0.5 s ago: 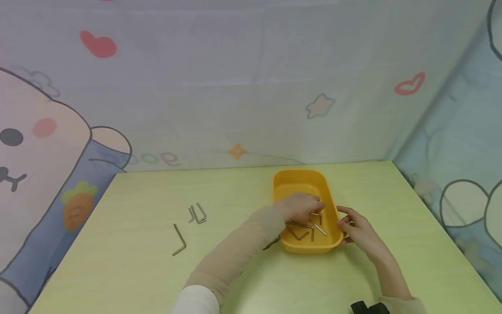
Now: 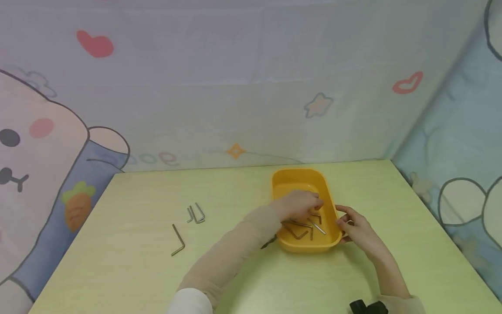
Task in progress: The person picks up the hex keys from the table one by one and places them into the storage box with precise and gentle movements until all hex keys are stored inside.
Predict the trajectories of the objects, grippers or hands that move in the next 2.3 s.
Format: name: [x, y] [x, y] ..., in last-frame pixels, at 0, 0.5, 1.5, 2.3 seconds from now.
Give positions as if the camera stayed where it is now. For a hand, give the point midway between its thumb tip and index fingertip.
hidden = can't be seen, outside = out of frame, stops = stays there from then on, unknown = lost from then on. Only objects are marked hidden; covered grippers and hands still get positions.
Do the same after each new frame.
left hand: [308, 208] [303, 206] [274, 208] unknown

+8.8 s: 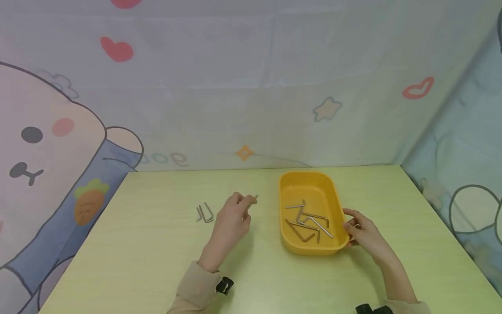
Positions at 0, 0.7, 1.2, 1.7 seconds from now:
large bronze hex key: [254, 199] [289, 197] hidden hidden
left hand: [249, 205] [277, 201] [292, 195] unknown

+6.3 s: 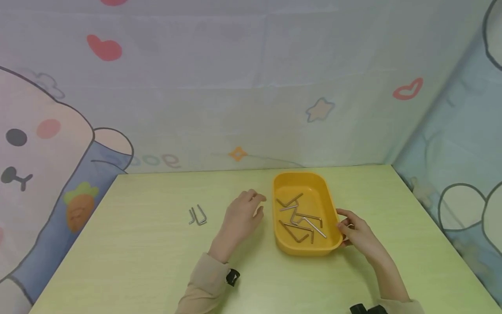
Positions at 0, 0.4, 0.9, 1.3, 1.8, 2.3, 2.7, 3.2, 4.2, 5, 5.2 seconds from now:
left hand: [261, 201] [246, 198] [232, 198] [221, 199] [214, 203] [210, 207] [208, 209] [208, 210] [211, 209] [218, 205] [221, 203]

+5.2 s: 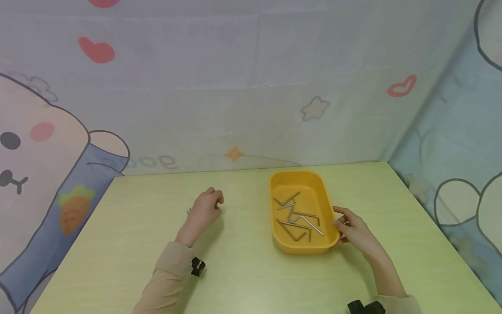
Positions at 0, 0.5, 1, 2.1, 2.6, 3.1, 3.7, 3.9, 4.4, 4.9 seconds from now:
left hand: [219, 203] [234, 204] [249, 203] [285, 216] [287, 225] [290, 227] [295, 225] [292, 221] [283, 213] [271, 211]

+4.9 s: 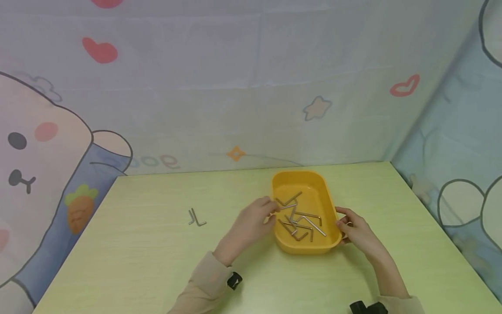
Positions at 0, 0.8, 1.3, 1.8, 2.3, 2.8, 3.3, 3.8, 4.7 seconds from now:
left hand: [273, 211] [252, 214] [239, 217] [222, 215] [210, 217] [199, 218] [199, 217] [206, 216] [213, 214]

